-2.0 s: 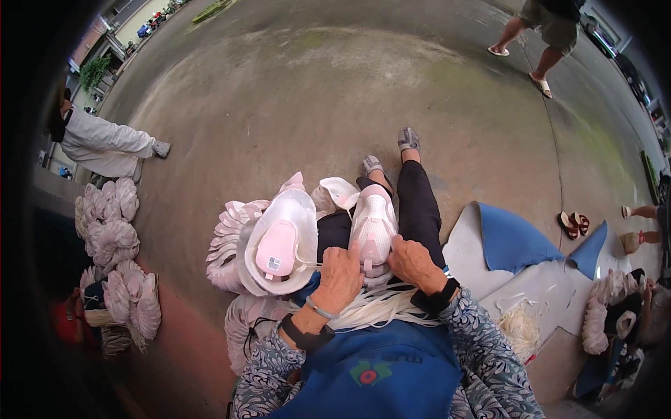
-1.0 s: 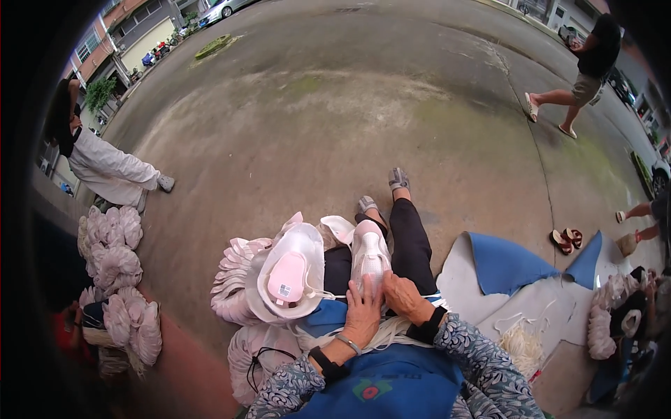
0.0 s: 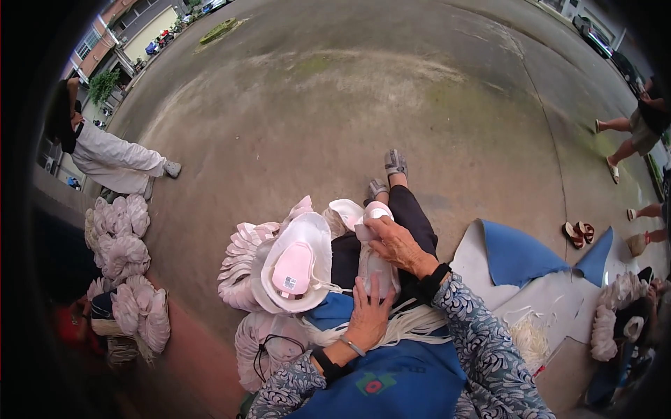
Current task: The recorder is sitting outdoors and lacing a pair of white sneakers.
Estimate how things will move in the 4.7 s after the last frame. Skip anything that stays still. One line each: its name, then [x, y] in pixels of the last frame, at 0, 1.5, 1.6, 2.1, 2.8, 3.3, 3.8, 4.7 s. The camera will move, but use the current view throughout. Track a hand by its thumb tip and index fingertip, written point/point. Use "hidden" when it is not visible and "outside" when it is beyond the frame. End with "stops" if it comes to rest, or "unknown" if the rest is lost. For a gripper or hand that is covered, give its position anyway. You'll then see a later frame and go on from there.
white flat shoelace: hidden [415, 293] [426, 283] [471, 268] [370, 241] [228, 336] [252, 315] [291, 280]
left hand: [383, 311]/[393, 290] [413, 301]/[415, 291] [417, 298]/[413, 294] [345, 312]/[341, 320] [224, 267]/[231, 277] [141, 313]/[152, 316] [336, 273]/[355, 283] [164, 296]/[172, 299]
right hand: [372, 244]/[368, 221] [434, 290]/[434, 284] [443, 277]/[443, 272] [543, 234]/[545, 233] [506, 218]/[504, 220] [354, 293]/[342, 284] [356, 308]/[358, 303] [444, 213]/[444, 215]

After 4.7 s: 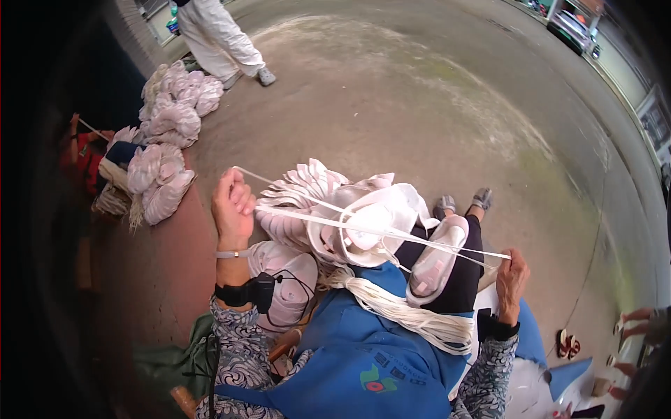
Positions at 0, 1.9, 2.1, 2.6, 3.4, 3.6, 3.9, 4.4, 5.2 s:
white flat shoelace: [377, 231] [442, 275] [443, 271] [445, 275] [455, 263] [449, 285] [434, 281] [427, 279] [429, 279]
left hand: [228, 170]/[235, 179] [426, 263]/[427, 275] [424, 257]/[428, 268] [446, 265]/[445, 280] [407, 239]/[414, 240] [405, 227]/[416, 223] [431, 241]/[434, 235] [441, 249]/[442, 243] [443, 249]/[443, 244]
right hand: [509, 253]/[506, 255] [464, 263]/[458, 261] [472, 266]/[469, 260] [458, 280]/[453, 275] [547, 276]/[544, 271] [515, 278]/[513, 275] [457, 259]/[459, 256] stops

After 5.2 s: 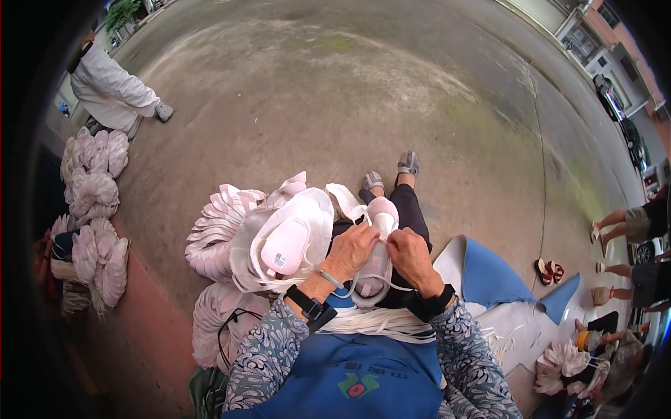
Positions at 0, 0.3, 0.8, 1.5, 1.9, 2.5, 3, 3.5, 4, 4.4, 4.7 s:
white flat shoelace: [372, 275] [372, 276] [372, 276] [370, 277] [362, 277] [362, 277] [359, 254] [322, 252] [354, 262] [334, 268] [337, 269]
right hand: [391, 243]/[392, 243] [391, 241]/[391, 241] [389, 242]/[390, 242] [389, 241]/[387, 236] [382, 245]/[379, 238] [386, 246]/[387, 243] [398, 240]/[400, 234] [350, 250]/[349, 241] [391, 278]/[381, 287] [406, 277]/[392, 267] [426, 299]/[414, 290]

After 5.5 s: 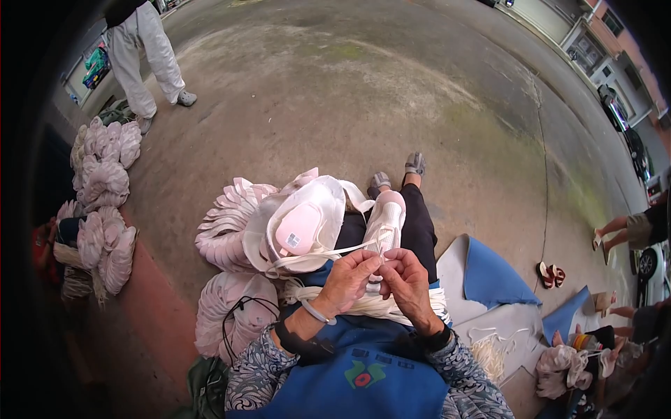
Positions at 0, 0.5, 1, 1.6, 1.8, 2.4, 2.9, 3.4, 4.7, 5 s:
white flat shoelace: [341, 251] [341, 249] [341, 251] [233, 261] [226, 245] [401, 248] [394, 272] [382, 229] [386, 229] [388, 228]
left hand: [375, 258]/[383, 261] [374, 256]/[381, 263] [384, 273]/[390, 277] unknown
right hand: [383, 265]/[384, 257] [381, 266]/[379, 251] [385, 258]/[386, 257] [400, 253]/[401, 247] [397, 252]/[399, 249] [423, 262]/[433, 232] [492, 241]/[471, 236] [563, 245]/[568, 231] [398, 242]/[401, 239] [403, 234]/[406, 226]

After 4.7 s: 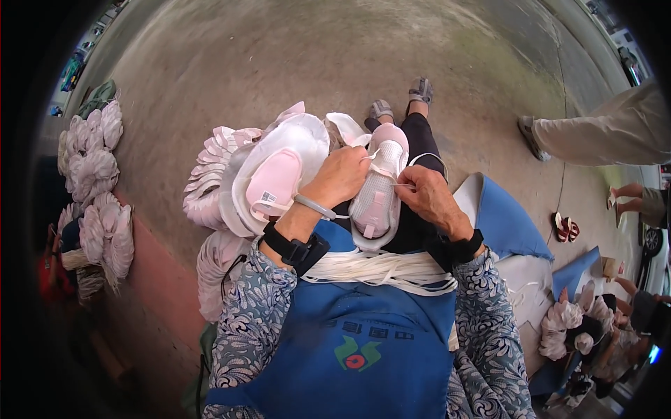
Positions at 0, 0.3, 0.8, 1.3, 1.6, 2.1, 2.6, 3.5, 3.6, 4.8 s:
pink and white sneaker upper: [380, 186] [380, 187] [380, 186] [380, 185] [380, 185] [380, 186] [379, 185] [381, 185] [380, 185] [377, 169]
white flat shoelace: [384, 174] [386, 173] [378, 174] [383, 175] [383, 172] [384, 173] [384, 173] [386, 174] [384, 174] [437, 163]
left hand: [368, 160]/[361, 164] [373, 154]/[368, 156] [354, 179]/[348, 184] [359, 169]/[353, 173] [362, 166]/[360, 171] [366, 168]/[361, 173] [367, 164]/[360, 169] [369, 171]/[366, 172] [371, 172]/[370, 167] [359, 186]/[361, 169]
right hand: [399, 190]/[403, 186] [406, 179]/[409, 169] [413, 193]/[412, 189] [408, 182]/[411, 182] [408, 180]/[410, 180] [406, 176]/[409, 180] [404, 175]/[408, 183] [403, 173]/[406, 180] [398, 172]/[402, 178] [382, 178]/[386, 167]

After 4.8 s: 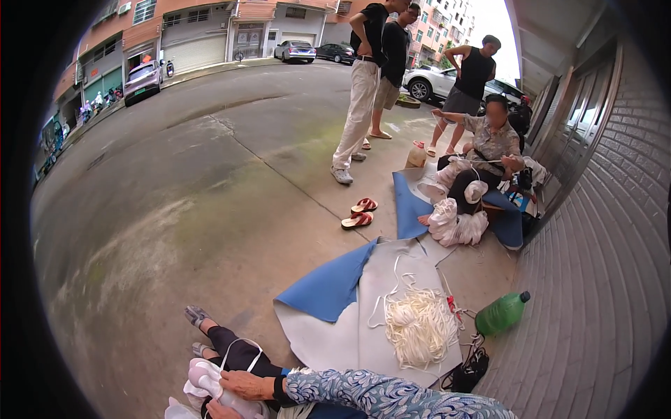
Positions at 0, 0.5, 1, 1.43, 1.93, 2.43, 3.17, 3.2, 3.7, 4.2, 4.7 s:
white flat shoelace: [233, 351] [229, 354] [226, 358] [228, 384] stops
left hand: [228, 409]/[215, 403] [222, 404]/[214, 396] [221, 403]/[219, 398] [235, 393]/[231, 390] [235, 392]/[230, 387] [234, 390]/[230, 393] stops
right hand: [232, 390]/[225, 384] [233, 392]/[229, 387] [236, 391]/[232, 385] [242, 387]/[235, 382] [241, 384]/[233, 380] [235, 384]/[231, 381] [232, 376]/[233, 378] stops

